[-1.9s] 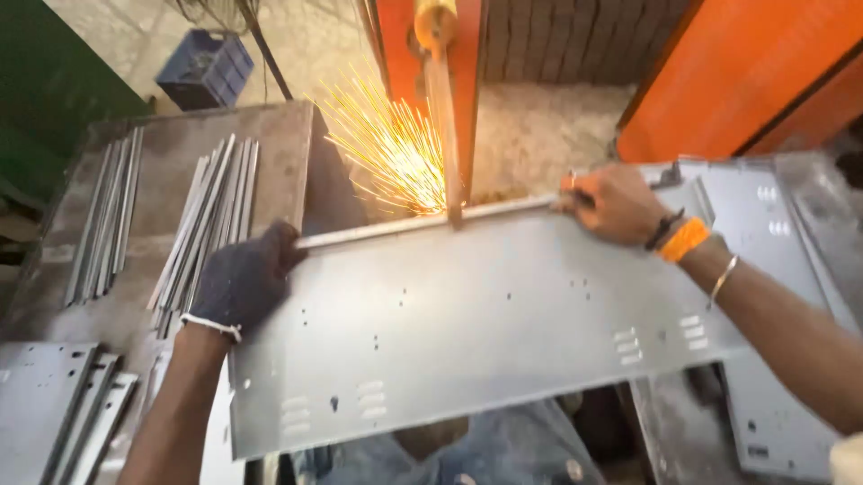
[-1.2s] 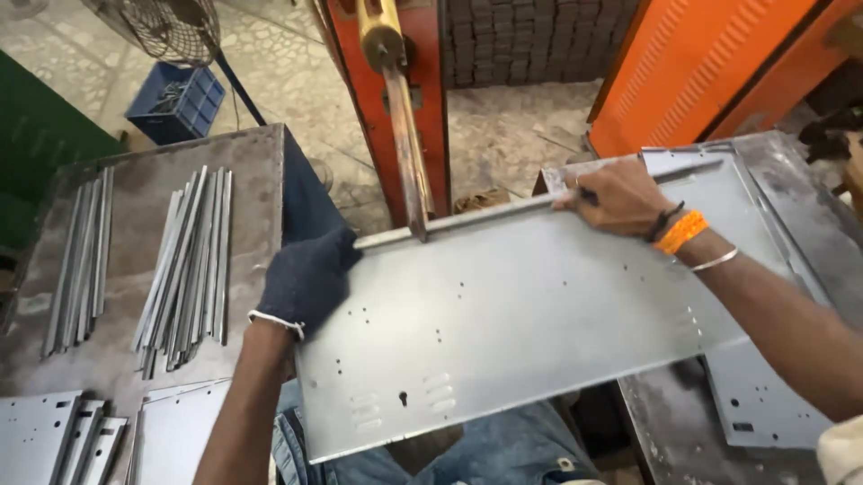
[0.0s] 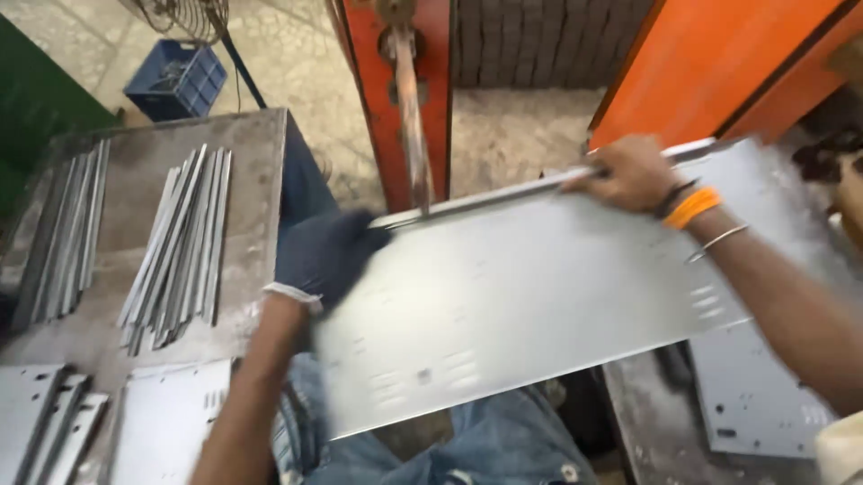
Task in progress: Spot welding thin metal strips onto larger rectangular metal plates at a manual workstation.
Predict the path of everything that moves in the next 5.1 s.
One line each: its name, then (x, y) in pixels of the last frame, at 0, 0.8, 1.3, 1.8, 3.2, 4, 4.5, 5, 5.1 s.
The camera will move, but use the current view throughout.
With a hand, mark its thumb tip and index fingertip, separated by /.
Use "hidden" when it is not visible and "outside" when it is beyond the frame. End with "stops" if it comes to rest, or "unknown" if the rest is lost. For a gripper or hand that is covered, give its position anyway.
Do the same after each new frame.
vented rectangular metal plate: (553, 290) (382, 344) (380, 352) (296, 360) (365, 426) (374, 417) (334, 402) (168, 438) (134, 450)
long metal guide bar: (539, 185) (327, 220) (326, 236) (263, 240) (341, 312) (431, 281) (496, 258) (471, 334) (439, 329)
thin metal strip: (539, 193) (286, 233) (285, 250) (242, 253) (299, 336) (298, 346) hidden hidden hidden
left hand: (383, 229)/(371, 211) (391, 218)/(380, 209) (405, 230)/(379, 231) (332, 241)/(314, 232) (389, 316)/(365, 304) (385, 318)/(365, 305) (311, 333)/(294, 326) outside outside
right hand: (567, 189)/(608, 179) (459, 199)/(484, 203) (480, 217)/(477, 210) (473, 201)/(479, 192) (474, 290)/(474, 240) (388, 312)/(387, 288) (524, 267)/(532, 255) (496, 346)/(506, 339) (471, 345)/(482, 337)

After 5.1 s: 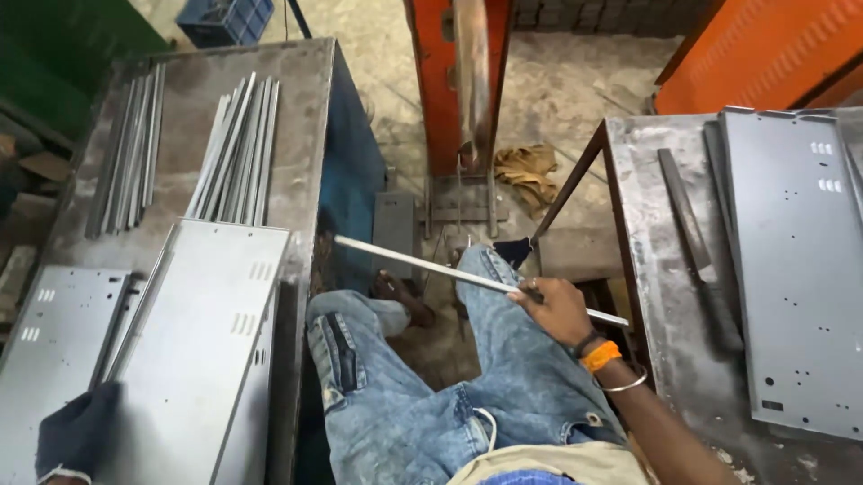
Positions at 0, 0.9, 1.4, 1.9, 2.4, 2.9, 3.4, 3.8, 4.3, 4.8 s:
vented rectangular metal plate: (189, 357) hidden hidden (230, 323) stops
vented rectangular metal plate: (802, 269) (802, 269) (802, 269) (761, 267) (547, 177) (484, 187) (497, 168) (492, 165) (536, 160) (518, 159)
long metal guide bar: (481, 280) (739, 305) (789, 280) (843, 250) (729, 131) (801, 171) (518, 96) (486, 60) (548, 54) (534, 61)
left hand: (105, 403)/(98, 400) (605, 261)/(612, 263) (682, 293)/(680, 296) (727, 285)/(727, 250) (538, 262)/(522, 215) (372, 218)/(344, 179) (358, 173)/(335, 91) (320, 104)/(321, 96) (245, 184)/(242, 185) (283, 213)/(277, 218)
right hand: (513, 299)/(523, 293) (682, 274)/(689, 271) (763, 261)/(770, 255) (823, 235)/(813, 233) (682, 200)/(657, 206) (792, 156)/(776, 153) (525, 100)/(531, 85) (500, 65)/(521, 52) (560, 58)/(567, 57) (585, 74)/(590, 69)

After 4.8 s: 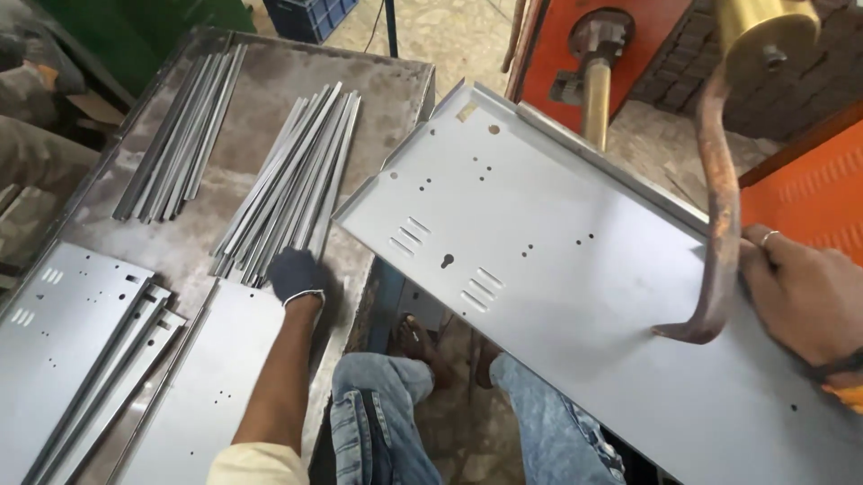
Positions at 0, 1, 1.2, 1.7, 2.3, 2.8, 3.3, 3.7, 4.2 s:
vented rectangular metal plate: (607, 290) (626, 295) (631, 306) (585, 299) (617, 347) (608, 326) (613, 324) (607, 324) (605, 343)
long metal guide bar: (674, 205) (698, 209) (700, 222) (639, 204) (680, 226) (627, 216) (627, 214) (636, 214) (647, 232)
thin metal strip: hidden (324, 200) (337, 210) (341, 283) (663, 238) (625, 231) (626, 227) (634, 228) (644, 241)
left hand: (316, 261)/(309, 263) (314, 268)/(303, 257) (305, 262)/(303, 261) (110, 326)/(125, 311) (490, 248)/(477, 237) (385, 216)/(394, 202) (388, 204)/(398, 178) (405, 213)/(411, 192) (412, 221)/(411, 207)
right hand: (745, 250)/(745, 239) (736, 243)/(741, 238) (711, 232)/(714, 227) (660, 206)/(673, 205) (665, 222)/(661, 209) (648, 221)/(668, 216) (635, 225)/(672, 221) (636, 225)/(668, 216) (703, 246)/(708, 243)

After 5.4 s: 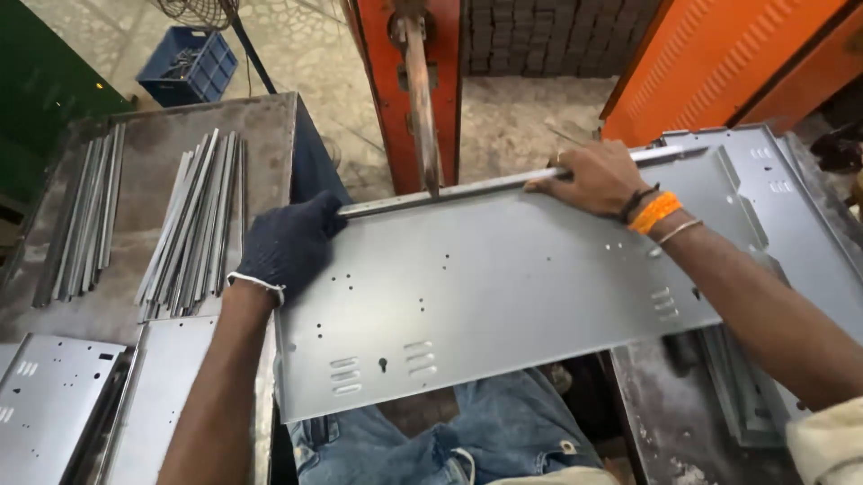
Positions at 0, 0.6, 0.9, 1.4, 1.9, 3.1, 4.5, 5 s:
vented rectangular metal plate: (512, 283) (534, 267) (557, 267) (602, 250) (585, 243) (372, 309) (315, 326) (381, 357)
long metal guide bar: (519, 179) (523, 178) (544, 179) (585, 165) (572, 153) (338, 205) (293, 225) (388, 270)
thin metal strip: (519, 187) (523, 186) (545, 187) (586, 172) (572, 161) (285, 218) (266, 237) (331, 295)
left hand: (336, 218)/(331, 211) (358, 213)/(355, 203) (368, 207)/(362, 202) (395, 157)/(387, 126) (391, 162)/(395, 162) (404, 206)/(375, 210) (338, 233)/(300, 238) (412, 278)/(370, 289)
right hand: (527, 189)/(574, 184) (551, 188)/(595, 180) (542, 190)/(567, 182) (593, 178)/(622, 176) (571, 169)/(603, 161) (482, 194)/(490, 184) (498, 194)/(491, 192) (485, 277)/(479, 239)

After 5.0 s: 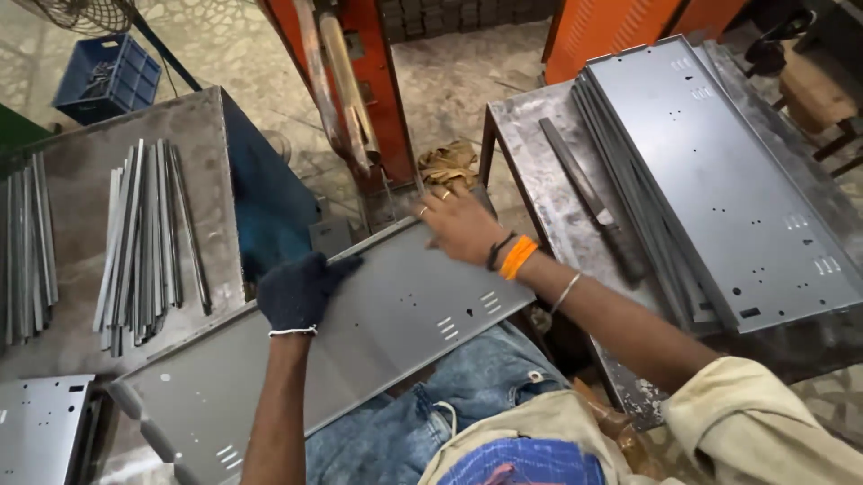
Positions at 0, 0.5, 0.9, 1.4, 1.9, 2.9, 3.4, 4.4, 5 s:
vented rectangular metal plate: (324, 344) (338, 350) (337, 353) (254, 404) outside (186, 416) stops
vented rectangular metal plate: (715, 182) (715, 182) (715, 182) (715, 182) (715, 182) (715, 182) (715, 182) (525, 177) (404, 221)
long metal guide bar: (330, 260) (368, 257) (442, 232) (434, 255) (340, 331) (670, 205) (680, 202) (631, 118) (492, 125)
thin metal strip: (276, 296) (280, 304) (268, 326) (188, 386) outside hidden hidden hidden hidden
left hand: (357, 263)/(318, 282) (366, 280)/(334, 279) (339, 289)/(319, 288) (190, 387)/(181, 402) outside (491, 233)/(501, 231) (573, 198)/(578, 201) (503, 193)/(503, 172) (373, 276)/(374, 257)
right hand: (429, 247)/(415, 211) (384, 267)/(383, 234) (470, 224)/(474, 216) (484, 259)/(492, 252) (391, 325)/(402, 316) (644, 200)/(659, 188) (666, 201)/(668, 195) (620, 154)/(605, 167) (478, 197)/(478, 206)

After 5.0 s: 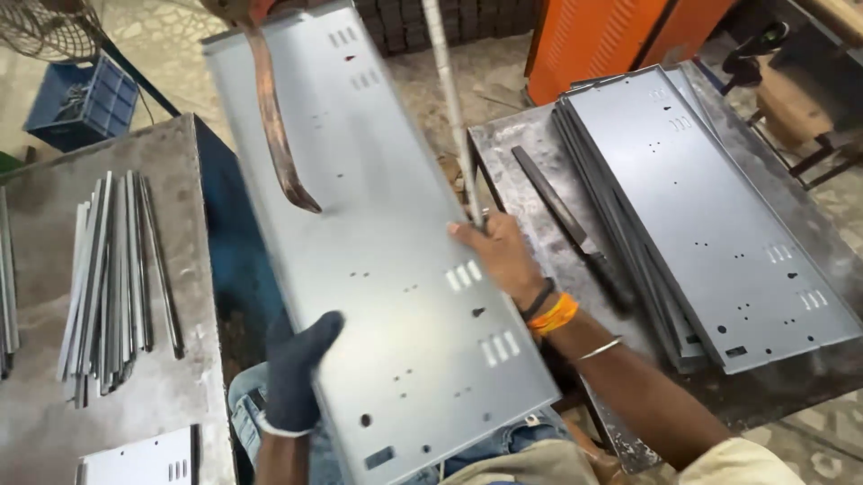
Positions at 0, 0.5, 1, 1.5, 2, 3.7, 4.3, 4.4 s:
vented rectangular metal plate: (378, 249) (323, 238) (366, 232) (372, 224) (415, 215) (360, 229) stops
long metal guide bar: (461, 155) (528, 152) (349, 166) (333, 134) (386, 120) (315, 130) (307, 134) (305, 136)
left hand: (336, 315)/(340, 292) (221, 274)/(187, 245) (217, 262)/(175, 194) (120, 191)/(119, 177) (160, 311)/(146, 313) unknown
right hand: (449, 228)/(449, 236) (533, 166)/(531, 155) (368, 163)/(386, 144) (369, 126)/(388, 120) (396, 127)/(407, 122) (350, 113)/(352, 108) (347, 131)/(353, 120) (347, 129)/(353, 121)

